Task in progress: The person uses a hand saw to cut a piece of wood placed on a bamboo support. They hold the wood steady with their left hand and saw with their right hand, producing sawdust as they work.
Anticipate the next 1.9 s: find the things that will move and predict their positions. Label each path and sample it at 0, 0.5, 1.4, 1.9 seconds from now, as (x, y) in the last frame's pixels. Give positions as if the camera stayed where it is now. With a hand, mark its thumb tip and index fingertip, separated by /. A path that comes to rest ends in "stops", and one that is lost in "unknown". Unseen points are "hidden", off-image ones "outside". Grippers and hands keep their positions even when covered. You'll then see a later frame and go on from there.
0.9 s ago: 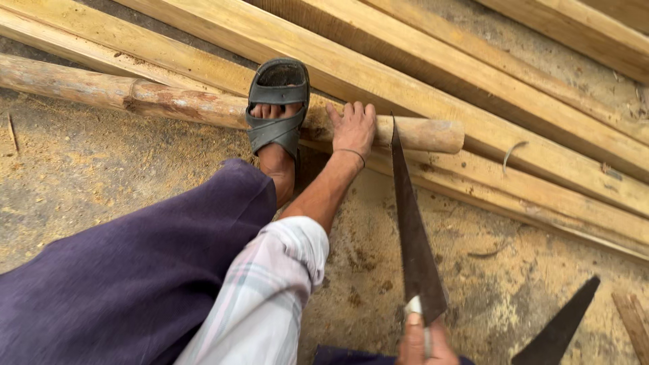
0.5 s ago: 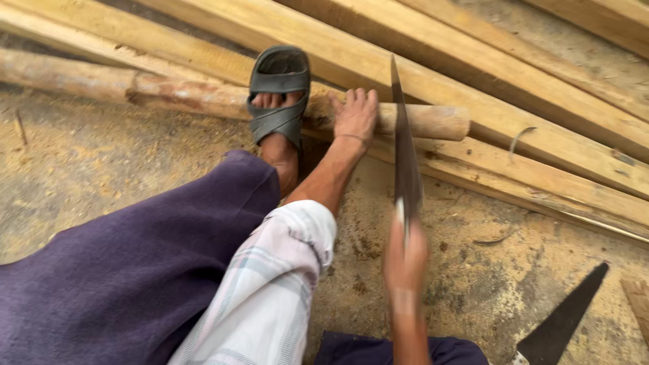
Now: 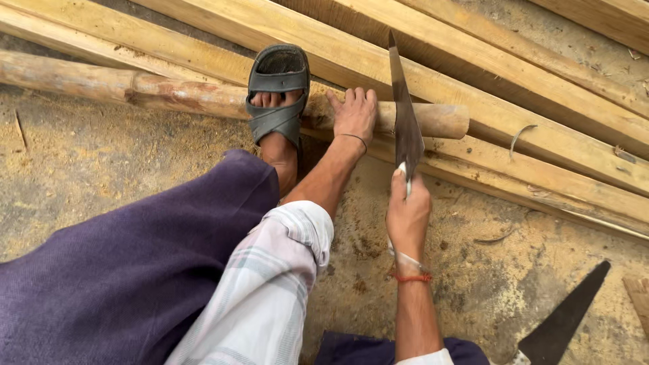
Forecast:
hand saw with white handle: (406, 127) (409, 173) (388, 225) (370, 221)
left hand: (365, 111)/(368, 101) (364, 110)/(369, 100) (360, 120)/(367, 101) (364, 133)/(360, 90)
right hand: (398, 176)/(390, 192) (402, 232)/(394, 246) (370, 286)/(376, 285) (352, 276)/(363, 267)

